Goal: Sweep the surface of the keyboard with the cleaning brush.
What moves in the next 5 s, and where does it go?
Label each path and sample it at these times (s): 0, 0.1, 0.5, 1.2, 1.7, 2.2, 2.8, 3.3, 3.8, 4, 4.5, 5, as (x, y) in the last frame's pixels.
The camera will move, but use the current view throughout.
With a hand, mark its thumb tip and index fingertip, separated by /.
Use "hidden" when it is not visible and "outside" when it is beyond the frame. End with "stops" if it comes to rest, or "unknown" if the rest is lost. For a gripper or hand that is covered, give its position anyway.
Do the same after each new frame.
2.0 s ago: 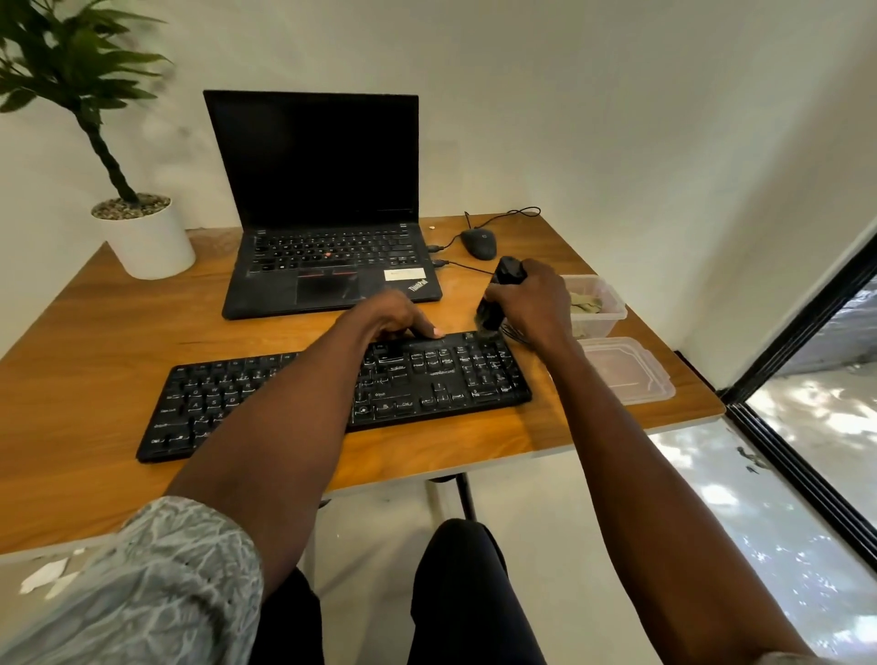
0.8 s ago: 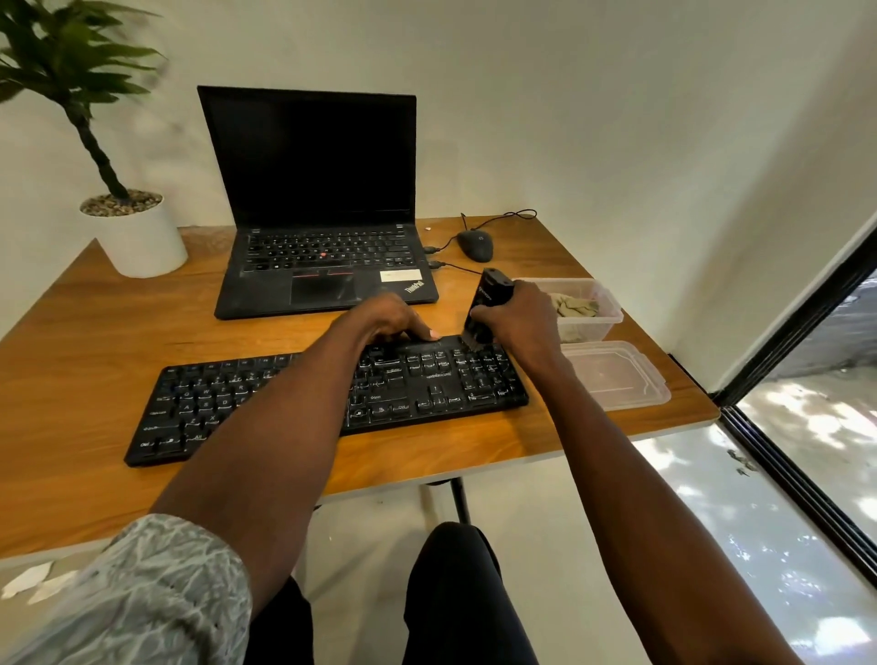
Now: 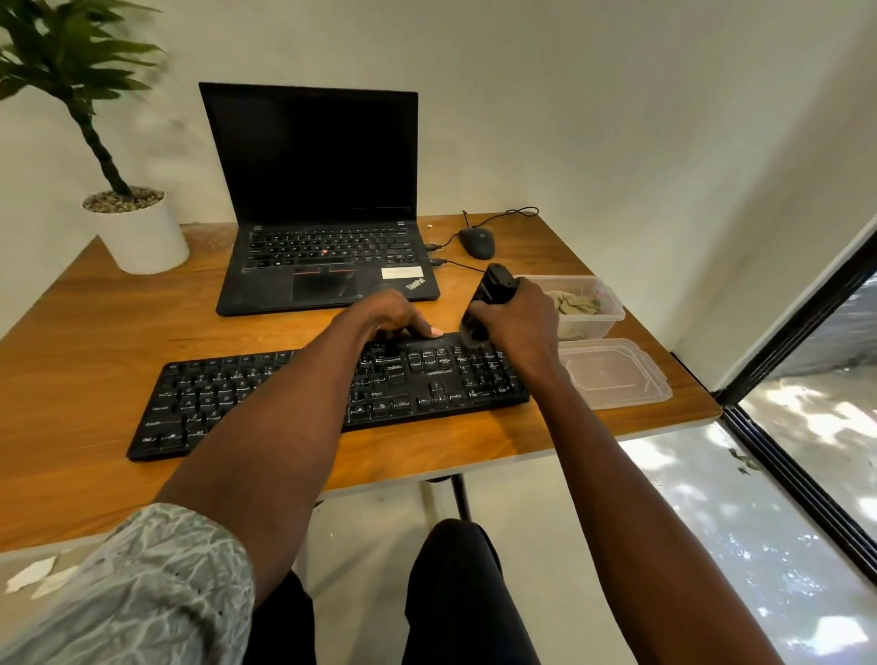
black cleaning brush: (486, 303) (479, 313) (496, 310) (496, 303) (480, 323) (470, 308) (482, 339) (474, 329) (473, 322) (484, 352) (478, 333) (487, 336)
right hand: (470, 305)/(490, 301) (461, 313)/(484, 310) (476, 307)/(501, 303) (477, 303)/(498, 301) (464, 319)/(485, 308) (463, 320)/(471, 295) (492, 351)/(485, 331) (479, 342)/(473, 319) (478, 342)/(473, 318) (499, 366)/(486, 345) (483, 351)/(478, 327) (492, 352)/(492, 330)

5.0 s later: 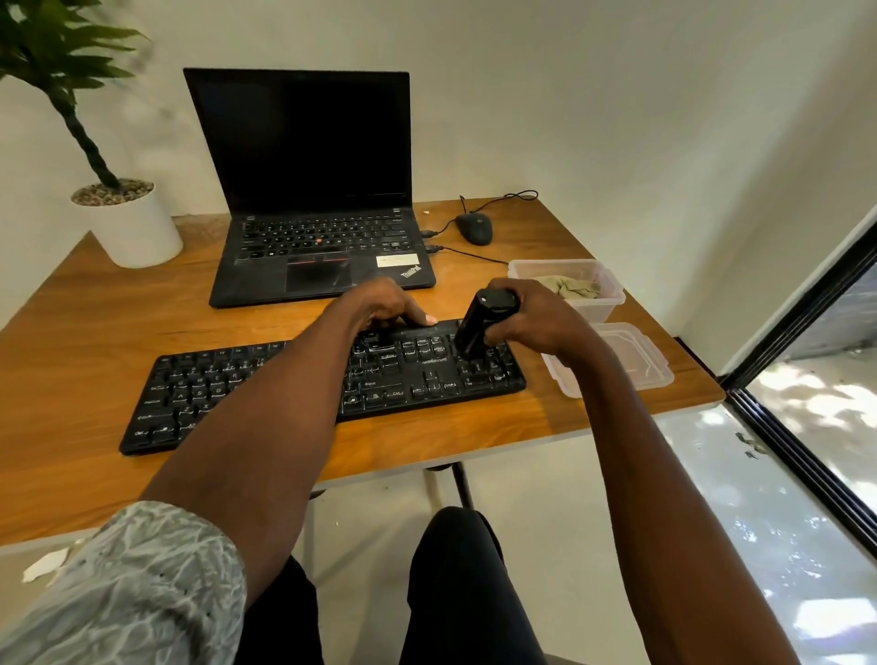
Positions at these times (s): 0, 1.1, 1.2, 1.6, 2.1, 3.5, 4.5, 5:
black cleaning brush: (481, 322) (485, 300) (492, 315) (499, 314) (505, 316) (511, 338) (505, 327) (518, 325)
right hand: (485, 338)/(485, 316) (485, 318)/(484, 291) (497, 332)/(493, 311) (506, 332)/(499, 311) (511, 330)/(505, 310) (519, 354)/(507, 326) (495, 339)/(506, 316) (500, 331)/(520, 309)

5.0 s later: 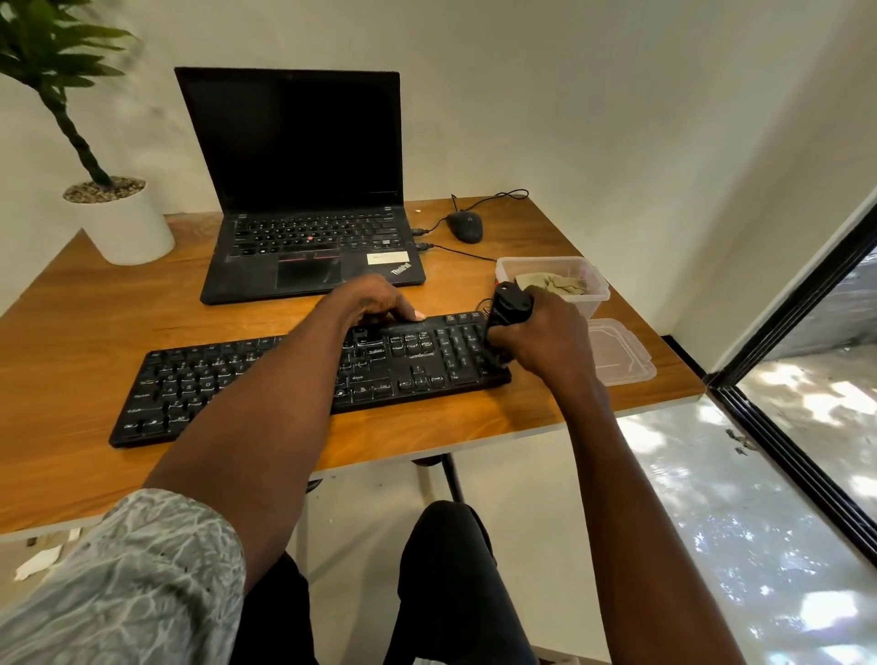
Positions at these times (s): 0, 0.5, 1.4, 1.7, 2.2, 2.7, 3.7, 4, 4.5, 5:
black cleaning brush: (503, 322) (500, 314) (460, 327) (458, 318) (459, 297) (467, 277) (424, 314) (421, 328) (434, 318) (426, 318)
right hand: (485, 327)/(505, 306) (481, 322)/(501, 300) (462, 341)/(459, 318) (464, 337)/(462, 315) (458, 316)/(464, 294) (451, 281)/(471, 270) (418, 330)/(423, 305) (419, 346)/(420, 318) (427, 332)/(430, 300) (417, 329)/(428, 305)

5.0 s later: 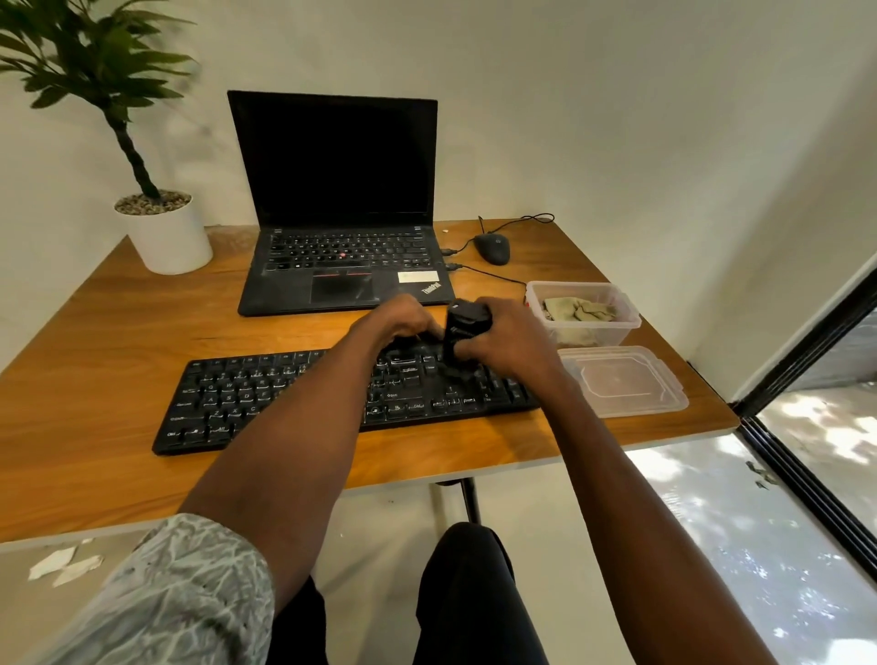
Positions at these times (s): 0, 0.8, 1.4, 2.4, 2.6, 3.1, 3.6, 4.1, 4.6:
black cleaning brush: (462, 337) (480, 356) (480, 349) (449, 349) (457, 339) (447, 325) (452, 319) (439, 329) (437, 331)
left hand: (439, 335)/(428, 335) (450, 338)/(431, 337) (447, 338)/(432, 338) (432, 328)/(424, 334) (433, 333)/(424, 336) (428, 332)/(421, 337) (423, 337)/(413, 342) (418, 345)/(410, 346) (414, 340)/(409, 343)
right hand: (453, 349)/(464, 324) (472, 371)/(480, 347) (466, 360)/(477, 336) (442, 360)/(448, 334) (448, 347)/(455, 322) (440, 333)/(450, 307) (440, 324)/(454, 295) (432, 336)/(438, 304) (435, 346)/(433, 316)

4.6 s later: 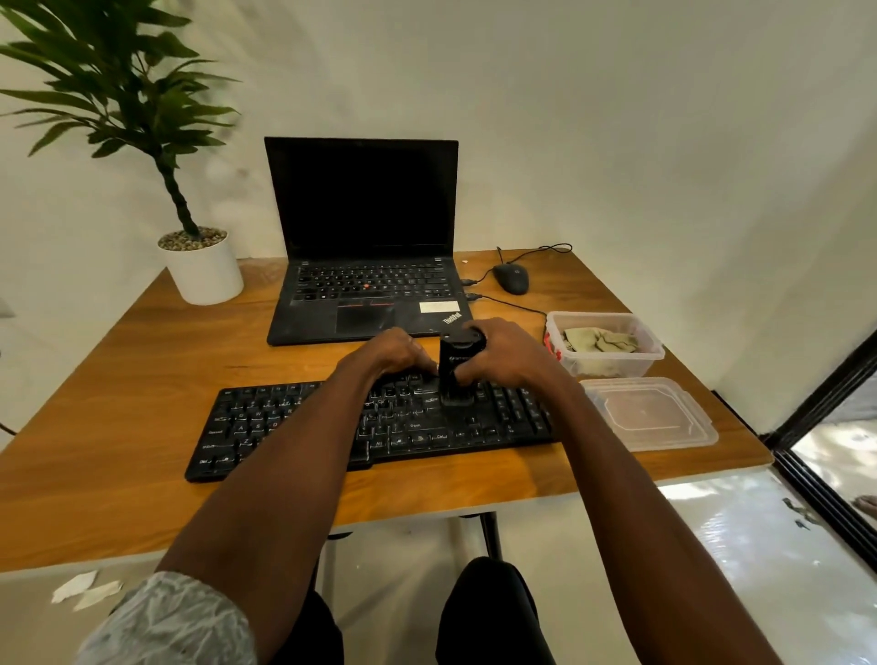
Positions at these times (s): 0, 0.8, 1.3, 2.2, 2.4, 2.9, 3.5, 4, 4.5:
black cleaning brush: (458, 365) (460, 331) (472, 331) (454, 359) (455, 390) (470, 382) (494, 395) (500, 390) (487, 347)
left hand: (434, 373)/(430, 375) (429, 373)/(429, 374) (429, 371)/(428, 373) (427, 370)/(428, 369) (424, 373)/(427, 370) (427, 372)/(426, 369) (428, 371)/(427, 370) (454, 372)/(438, 377) (452, 376)/(435, 378)
right hand: (456, 379)/(454, 349) (444, 346)/(459, 324) (456, 339)/(477, 323) (453, 374)/(449, 341) (464, 406)/(453, 378) (468, 399)/(466, 368) (501, 409)/(491, 381) (506, 409)/(499, 382) (490, 365)/(491, 341)

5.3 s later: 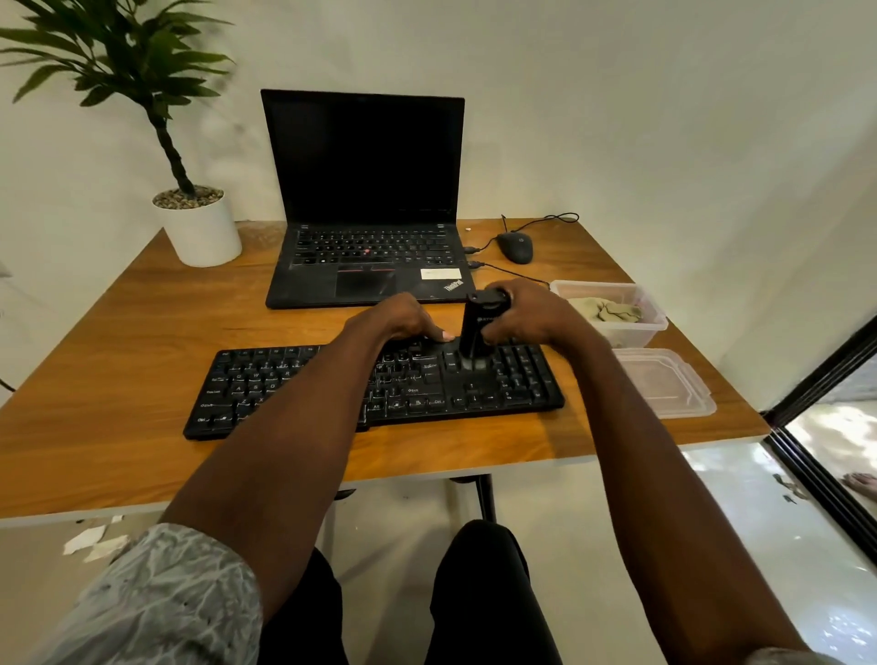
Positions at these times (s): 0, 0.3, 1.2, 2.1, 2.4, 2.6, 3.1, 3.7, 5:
black cleaning brush: (480, 326) (486, 345) (472, 321) (459, 311) (474, 338) (485, 302) (520, 304) (534, 304) (437, 323)
left hand: (450, 341)/(433, 341) (453, 338)/(433, 341) (432, 341)/(428, 341) (431, 337)/(427, 336) (431, 338)/(429, 336) (443, 338)/(432, 337) (473, 338)/(446, 338) (478, 334)/(449, 327) (393, 428)/(387, 332)
right hand: (485, 341)/(478, 314) (494, 360)/(481, 333) (472, 335)/(469, 307) (455, 325)/(456, 298) (479, 353)/(472, 331) (481, 322)/(483, 300) (503, 300)/(533, 293) (520, 314)/(536, 299) (432, 336)/(437, 304)

